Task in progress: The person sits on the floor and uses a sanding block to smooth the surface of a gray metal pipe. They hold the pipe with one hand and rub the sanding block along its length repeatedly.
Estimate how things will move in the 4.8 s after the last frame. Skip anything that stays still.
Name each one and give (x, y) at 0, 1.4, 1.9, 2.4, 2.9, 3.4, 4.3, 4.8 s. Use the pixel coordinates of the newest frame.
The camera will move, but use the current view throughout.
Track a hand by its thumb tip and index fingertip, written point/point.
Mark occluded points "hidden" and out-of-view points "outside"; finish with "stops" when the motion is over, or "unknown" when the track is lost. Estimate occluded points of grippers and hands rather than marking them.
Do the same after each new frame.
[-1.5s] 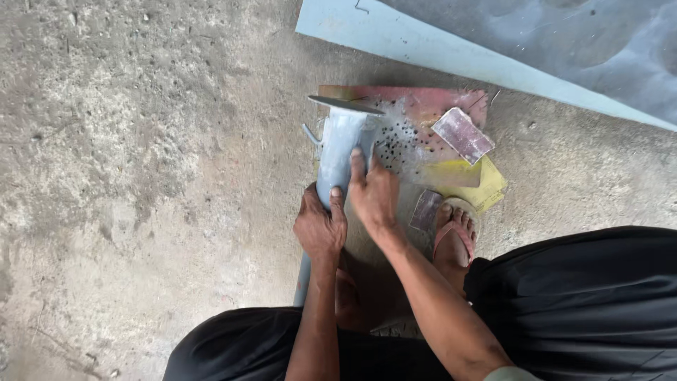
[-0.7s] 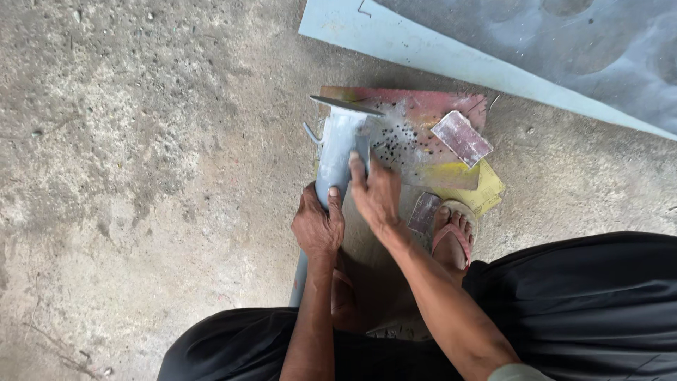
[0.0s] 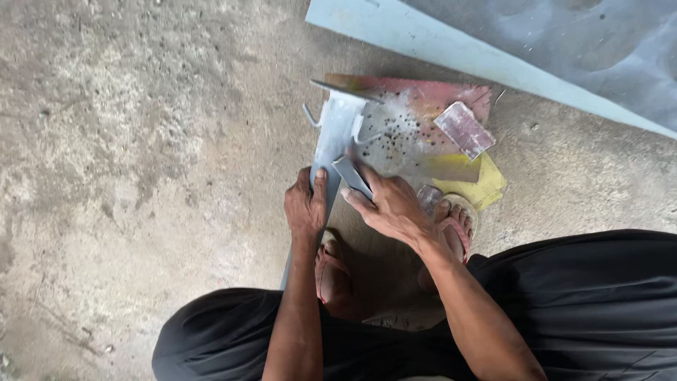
gray metal pipe with flange: (329, 159) (335, 165) (342, 168) (347, 163) (349, 162) (341, 161) (335, 170) (336, 166)
dark gray folded sanding pad: (352, 177) (373, 131) (355, 122) (357, 124) (379, 109) (368, 142) (369, 142) (367, 150)
left hand: (320, 169)/(316, 172) (332, 174)/(320, 175) (360, 175)/(322, 173) (365, 172)/(326, 168) (366, 177)/(327, 169) (357, 177)/(324, 169) (345, 187)/(320, 174) (346, 184)/(320, 174)
right hand: (348, 193)/(359, 153) (357, 147)/(355, 154) (360, 145)/(359, 112) (374, 134)/(356, 112) (378, 135)/(376, 104) (356, 146)/(355, 143) (355, 154)/(356, 162) (356, 155)/(355, 151)

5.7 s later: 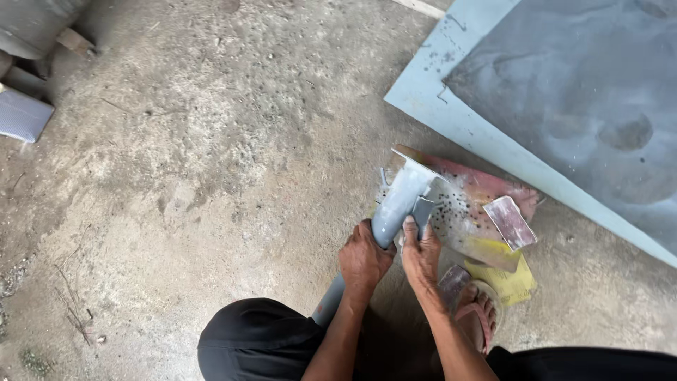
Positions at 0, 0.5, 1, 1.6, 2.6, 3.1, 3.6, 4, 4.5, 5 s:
gray metal pipe with flange: (389, 218) (394, 215) (393, 217) (386, 218) (386, 221) (388, 230) (384, 233) (381, 229) (380, 223) (380, 224)
dark gray folded sanding pad: (423, 214) (436, 200) (430, 220) (491, 225) (462, 226) (419, 243) (419, 228) (418, 224) (413, 213) (411, 211)
right hand: (411, 215)/(407, 216) (420, 206)/(415, 219) (419, 224)/(418, 232) (479, 229)/(475, 229) (448, 228)/(442, 231) (403, 247)/(420, 227) (406, 231)/(416, 221) (405, 229)/(407, 224) (402, 215)/(405, 209) (400, 218)/(400, 221)

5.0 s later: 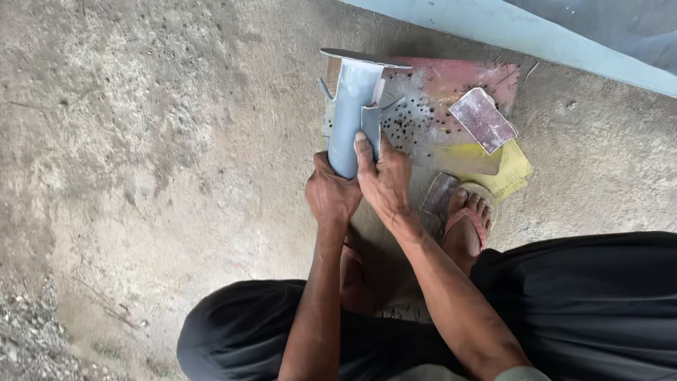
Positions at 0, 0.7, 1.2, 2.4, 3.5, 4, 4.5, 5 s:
gray metal pipe with flange: (344, 150) (348, 153) (350, 148) (356, 133) (348, 141) stops
dark gray folded sanding pad: (371, 127) (387, 97) (378, 113) (389, 106) (380, 90) (366, 117) (376, 93) (372, 105)
left hand: (357, 162)/(332, 157) (364, 166)/(332, 157) (364, 167)/(336, 157) (372, 158)/(340, 148) (365, 162)/(333, 153) stops
right hand: (360, 140)/(363, 141) (366, 119)/(360, 128) (369, 128)/(385, 106) (375, 113)/(378, 118) (364, 107)/(367, 122) (360, 115)/(372, 91) (366, 107)/(365, 110) (363, 123)/(371, 104)

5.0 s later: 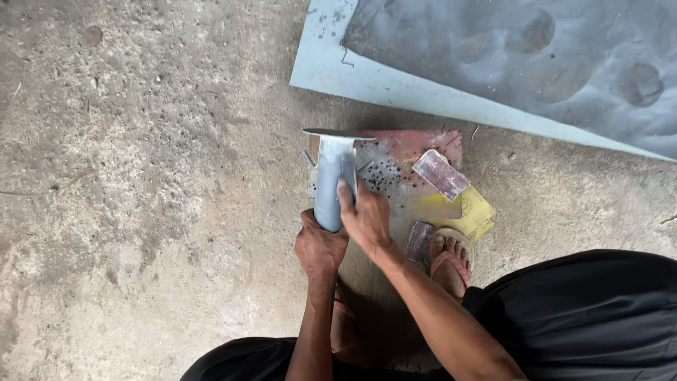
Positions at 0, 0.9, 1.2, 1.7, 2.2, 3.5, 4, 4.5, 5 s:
gray metal pipe with flange: (328, 205) (327, 207) (327, 206) (330, 202) (336, 194) (340, 191) (339, 187) (341, 186) (344, 191)
dark gray folded sanding pad: (348, 171) (347, 182) (348, 187) (355, 166) (359, 170) (367, 168) (367, 142) (366, 161) (375, 142)
left hand: (345, 220)/(317, 215) (345, 223)/(315, 215) (341, 221)/(317, 216) (346, 220)/(318, 214) (347, 214)/(320, 208) (351, 214)/(325, 207) (356, 212)/(326, 207) stops
right hand: (342, 187)/(347, 171) (340, 188)/(348, 172) (339, 188)/(341, 182) (344, 181)/(344, 199) (347, 174)/(349, 171) (354, 169)/(360, 166) (357, 165)/(361, 162) (354, 167)/(359, 165) (366, 168)/(366, 163)

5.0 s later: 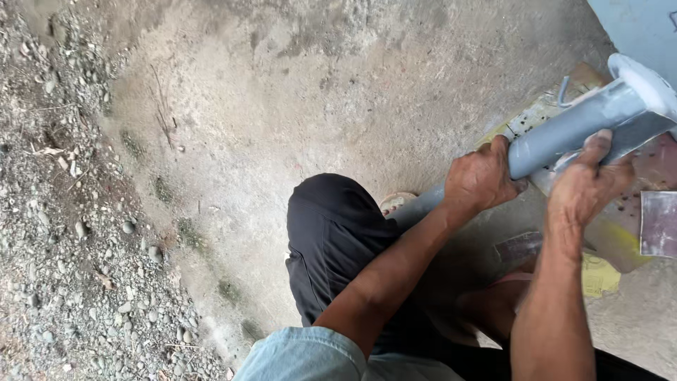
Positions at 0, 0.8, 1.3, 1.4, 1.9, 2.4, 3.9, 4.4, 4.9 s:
gray metal pipe with flange: (534, 150) (503, 152) (493, 147) (493, 149) (495, 147) (493, 149) (508, 153) (502, 155) (497, 157)
dark gray folded sanding pad: (633, 133) (543, 159) (563, 151) (556, 139) (577, 138) (574, 133) (544, 170) (539, 159) (549, 141)
left hand: (524, 182)/(500, 148) (509, 170)/(483, 150) (500, 175)/(474, 149) (502, 175)/(476, 149) (494, 178)/(476, 148) (494, 178)/(475, 147) (512, 181)/(507, 137) (507, 182)/(504, 129) (501, 180)/(497, 131)
right hand: (589, 150)/(585, 144) (530, 163)/(531, 160) (559, 148)/(591, 134) (537, 149)/(567, 140) (570, 135)/(601, 128) (553, 136)/(558, 132) (537, 183)/(577, 162) (528, 170)/(553, 150) (522, 167)/(566, 148)

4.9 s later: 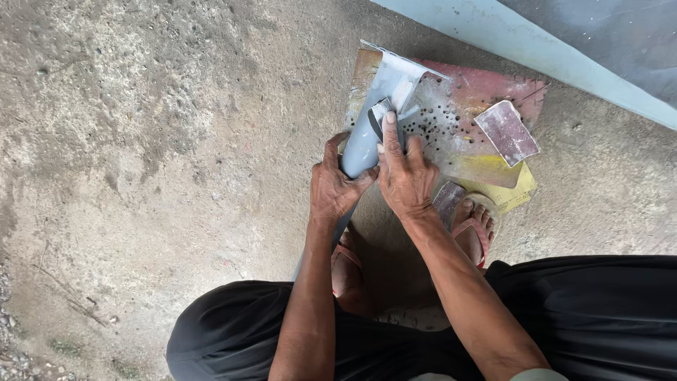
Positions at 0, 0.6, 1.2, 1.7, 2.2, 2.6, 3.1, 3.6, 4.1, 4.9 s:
gray metal pipe with flange: (359, 153) (356, 152) (357, 151) (357, 149) (358, 151) (355, 152) (363, 148) (360, 156) (364, 154) (376, 140)
dark gray folded sanding pad: (381, 119) (376, 115) (375, 115) (381, 125) (385, 152) (378, 126) (396, 154) (401, 105) (402, 116) (421, 98)
left hand: (374, 170)/(344, 132) (372, 169)/(342, 133) (371, 168)/(344, 134) (371, 168)/(343, 138) (373, 168)/(343, 135) (369, 163)/(343, 137) (379, 164)/(345, 138) (374, 176)/(348, 153) (381, 171)/(349, 153) (381, 164)/(352, 148)
right hand: (382, 148)/(393, 118) (379, 150)/(390, 119) (377, 148)/(389, 115) (379, 152)/(393, 117) (385, 173)/(398, 142) (370, 154)/(391, 116) (390, 178)/(411, 144) (383, 135)/(417, 99) (385, 136)/(417, 99) (400, 122)/(426, 86)

